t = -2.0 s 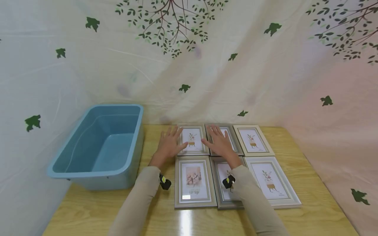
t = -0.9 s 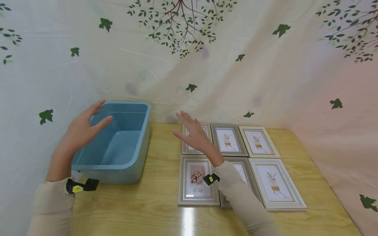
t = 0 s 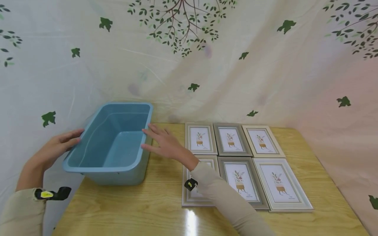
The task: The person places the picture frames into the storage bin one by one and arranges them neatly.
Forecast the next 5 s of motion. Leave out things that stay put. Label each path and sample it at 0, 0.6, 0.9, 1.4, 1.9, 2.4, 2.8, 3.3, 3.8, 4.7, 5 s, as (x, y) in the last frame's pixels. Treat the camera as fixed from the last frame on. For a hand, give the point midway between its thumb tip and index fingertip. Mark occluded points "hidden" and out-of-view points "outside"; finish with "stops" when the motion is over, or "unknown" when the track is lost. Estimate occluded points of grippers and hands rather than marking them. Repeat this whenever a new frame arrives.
blue plastic storage bin: (115, 143) (134, 142) (144, 141) (149, 141) (153, 141) stops
left hand: (84, 135) (106, 132) (116, 133) (124, 129) (127, 130) (130, 130) (129, 129) (131, 125) stops
right hand: (143, 137) (165, 136) (174, 135) (179, 135) (183, 134) (186, 136) (187, 136) (209, 120) (253, 112) (272, 127) (274, 130)

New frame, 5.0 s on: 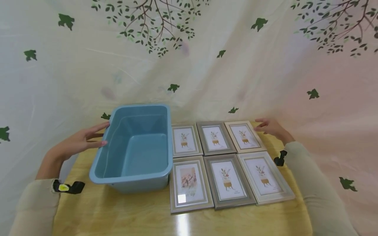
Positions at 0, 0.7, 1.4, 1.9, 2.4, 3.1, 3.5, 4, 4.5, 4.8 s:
right hand: (255, 125) (254, 132) (253, 132) (253, 133) (253, 132) (255, 125) (254, 122) stops

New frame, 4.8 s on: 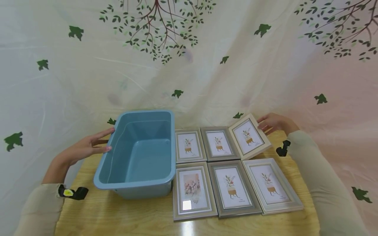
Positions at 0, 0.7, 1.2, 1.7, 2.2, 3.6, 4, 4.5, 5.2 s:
cream picture frame: (249, 136) (248, 136) (249, 135) (253, 132) (252, 125) (213, 108) (195, 101) (172, 98) (148, 105)
right hand: (257, 126) (256, 125) (257, 124) (264, 122) (267, 116) (231, 101) (214, 93) (192, 90) (168, 96)

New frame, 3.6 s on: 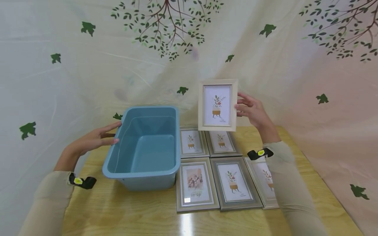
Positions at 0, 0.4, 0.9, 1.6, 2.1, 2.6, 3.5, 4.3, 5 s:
cream picture frame: (217, 105) (200, 97) (178, 94) (155, 100) (154, 103) (152, 108) (149, 113) (150, 117) (150, 119)
right hand: (235, 99) (219, 90) (198, 87) (175, 92) (172, 96) (170, 100) (166, 105) (163, 110) (161, 108)

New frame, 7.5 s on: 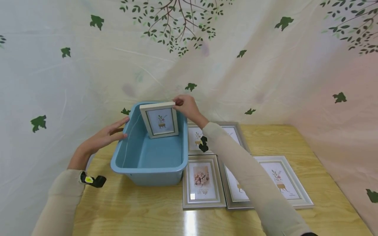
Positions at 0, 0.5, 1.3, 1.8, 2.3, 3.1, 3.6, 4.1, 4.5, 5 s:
right hand: (173, 104) (174, 104) (176, 102) (184, 104) (224, 120) (240, 133) (239, 134) (240, 132) (241, 130) (241, 128)

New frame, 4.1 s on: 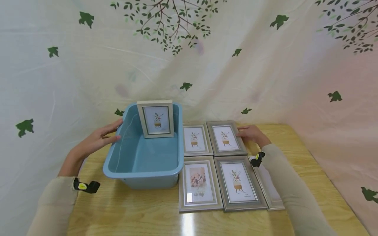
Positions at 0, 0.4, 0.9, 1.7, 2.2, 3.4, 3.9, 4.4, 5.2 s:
dark gray picture frame: (226, 138) (226, 138) (226, 137) (227, 134) (227, 133) (227, 116) (204, 100) (173, 90) (150, 109)
right hand: (236, 132) (237, 130) (237, 128) (239, 123) (241, 120) (242, 102) (224, 85) (198, 76) (170, 98)

